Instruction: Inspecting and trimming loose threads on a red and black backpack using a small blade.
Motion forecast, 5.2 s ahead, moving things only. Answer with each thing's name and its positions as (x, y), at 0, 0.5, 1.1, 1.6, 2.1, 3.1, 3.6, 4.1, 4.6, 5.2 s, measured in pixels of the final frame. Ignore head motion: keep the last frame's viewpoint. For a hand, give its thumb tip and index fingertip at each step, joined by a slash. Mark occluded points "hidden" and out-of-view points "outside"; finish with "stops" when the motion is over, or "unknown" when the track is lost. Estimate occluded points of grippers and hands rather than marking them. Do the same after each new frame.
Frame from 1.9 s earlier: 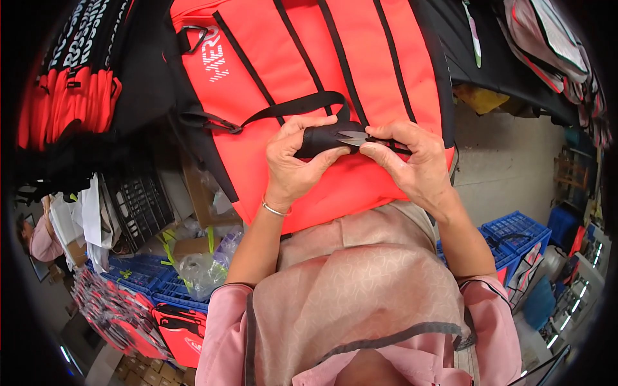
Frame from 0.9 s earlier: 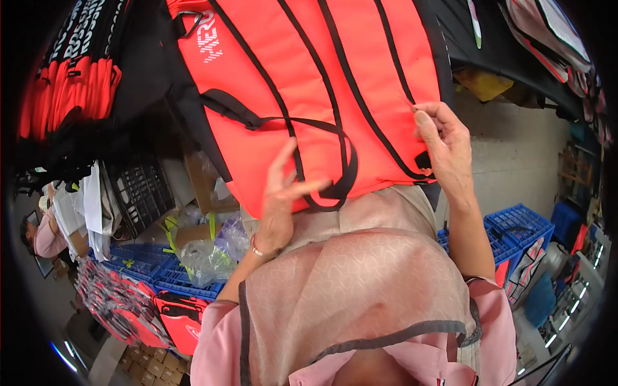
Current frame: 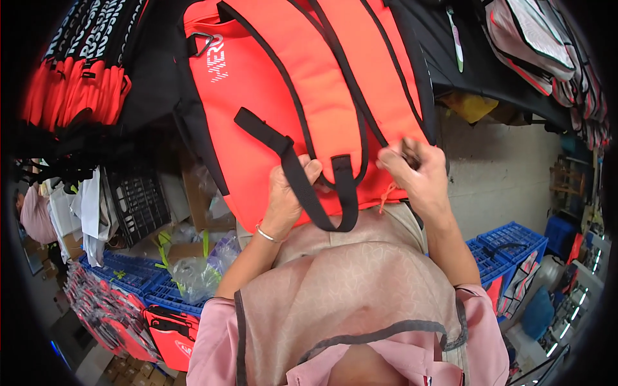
small black-handled thread snips: (409, 154) (365, 134) (383, 144) (376, 165) (376, 162) (380, 158) (378, 150) (384, 149) (378, 149) (373, 145)
left hand: (319, 157)/(315, 182) (345, 214)/(338, 187) (316, 168)/(330, 164) (313, 166)/(320, 165) (316, 163)/(327, 157) (341, 174)/(346, 161) (350, 175)/(347, 160) (351, 171)/(349, 156) (351, 169)/(348, 157) (350, 167)/(347, 151)
right hand: (377, 158)/(381, 164) (333, 141)/(348, 150) (373, 153)/(380, 123) (373, 177)/(381, 154) (372, 172)/(380, 151) (377, 170)/(386, 149) (375, 160)/(383, 142) (377, 157)/(387, 142) (373, 158)/(382, 139) (364, 154)/(375, 137)

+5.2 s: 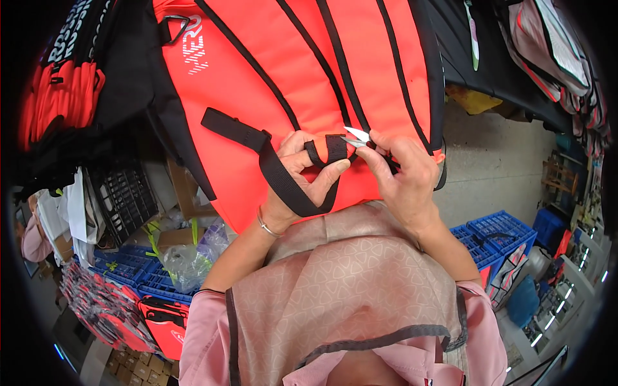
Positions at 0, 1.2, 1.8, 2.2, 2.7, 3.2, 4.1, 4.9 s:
red and black backpack: (299, 96) (298, 94) (299, 96) (302, 95) (301, 96) (297, 100) (287, 88) (271, 95)
small black-handled thread snips: (372, 145) (381, 145) (403, 134) (364, 175) (425, 141) (396, 172) (346, 160) (301, 106)
left hand: (344, 167)/(341, 150) (341, 166)/(338, 150) (340, 172)/(339, 156) (342, 175)/(342, 154) (324, 173)/(325, 171) (330, 177)/(328, 167) (216, 186)/(225, 171) (245, 199)/(237, 165)
right hand: (360, 154)/(374, 137) (376, 151)/(386, 142) (394, 139)/(397, 130) (358, 163)/(354, 148) (407, 136)/(417, 120) (388, 175)/(395, 168) (349, 163)/(351, 156) (291, 113)/(292, 110)

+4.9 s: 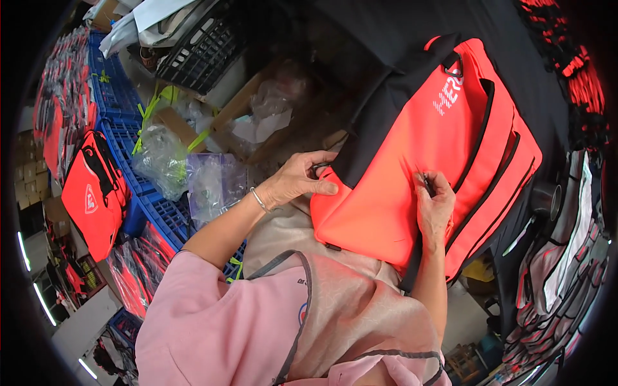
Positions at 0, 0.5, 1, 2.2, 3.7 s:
red and black backpack: (425, 159) (426, 161) (463, 165) (480, 166) (477, 166)
small black-handled thread snips: (426, 183) (429, 184) (466, 183) (464, 211) (459, 211)
left hand: (336, 190)/(338, 157) (328, 191)/(343, 165) (430, 233)/(426, 218) (441, 221)/(437, 216) (438, 221)/(429, 214)
right hand: (415, 178)/(418, 178) (418, 179)/(421, 180) (467, 174)/(467, 164) (455, 213)/(466, 206) (451, 215)/(462, 199)

